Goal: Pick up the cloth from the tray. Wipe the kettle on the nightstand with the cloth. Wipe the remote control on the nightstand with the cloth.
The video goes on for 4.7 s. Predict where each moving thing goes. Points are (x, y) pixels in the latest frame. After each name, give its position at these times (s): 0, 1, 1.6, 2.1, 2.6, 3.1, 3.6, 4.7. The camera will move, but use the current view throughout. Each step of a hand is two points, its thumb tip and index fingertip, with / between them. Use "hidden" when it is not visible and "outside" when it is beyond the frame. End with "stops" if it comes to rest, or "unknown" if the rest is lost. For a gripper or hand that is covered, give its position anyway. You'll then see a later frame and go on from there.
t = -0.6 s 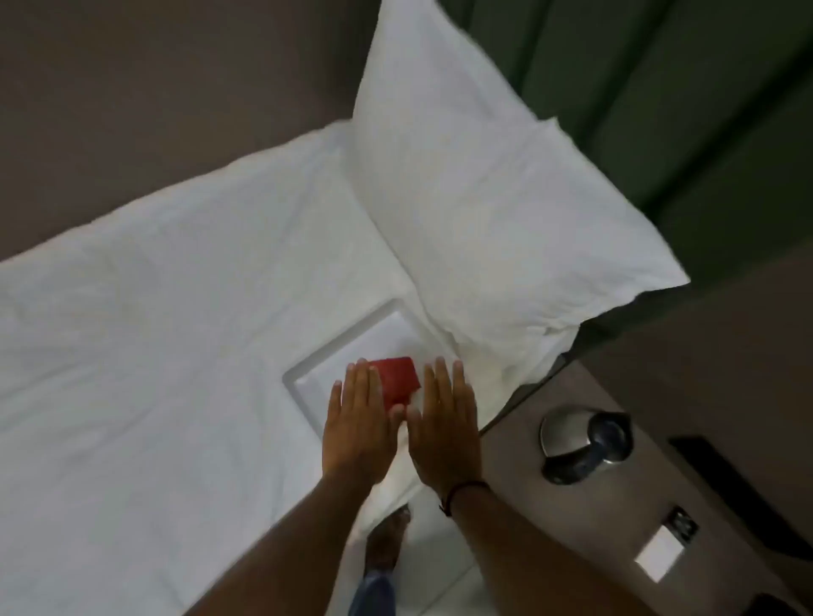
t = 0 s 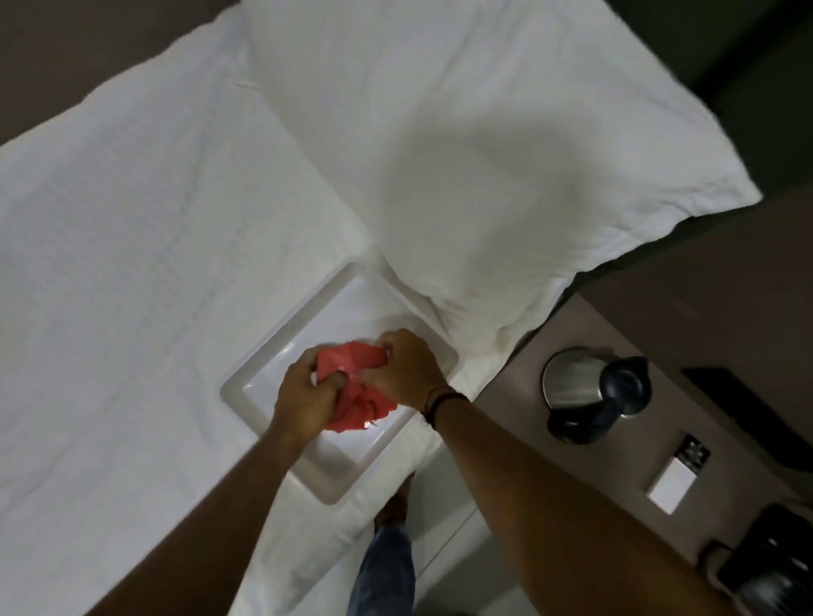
red cloth: (354, 385) (701, 490) (645, 410) (642, 416) (628, 420) (751, 561) (724, 450) (756, 477)
left hand: (336, 383)/(341, 357) (617, 431)/(647, 373) (613, 420)/(639, 374) (609, 417)/(638, 373) (605, 417)/(642, 374) (675, 505)/(681, 443) (670, 517)/(652, 455) (666, 513)/(653, 454)
right hand: (362, 375)/(377, 374) (703, 497)/(704, 478) (644, 410)/(653, 391) (640, 417)/(650, 405) (638, 416)/(629, 403) (764, 569)/(773, 556) (720, 465)/(736, 439) (751, 487)/(761, 463)

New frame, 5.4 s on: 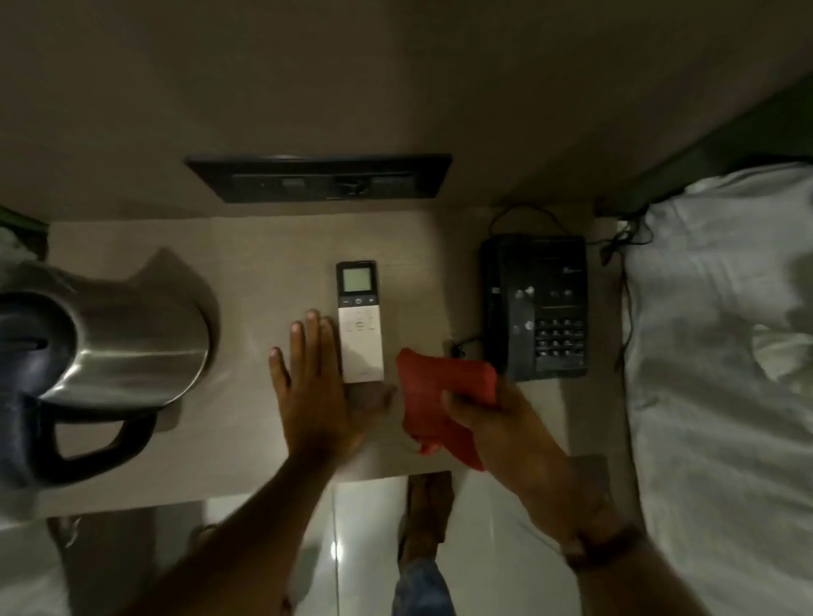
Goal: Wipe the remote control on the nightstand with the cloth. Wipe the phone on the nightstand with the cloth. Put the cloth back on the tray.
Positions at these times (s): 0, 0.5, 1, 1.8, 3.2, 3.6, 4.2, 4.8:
red cloth: (443, 403) (526, 253) (545, 388) (582, 329) (561, 264) (633, 397) outside outside
left hand: (389, 381)/(319, 320) (550, 369)/(479, 306) (526, 351)/(473, 303) (551, 370)/(473, 306) (550, 374)/(472, 308) (566, 377)/(481, 307) unknown
right hand: (430, 391)/(445, 378) (538, 287)/(525, 234) (552, 427)/(523, 398) (582, 345)/(554, 325) (572, 291)/(563, 239) (632, 405)/(611, 373) outside outside

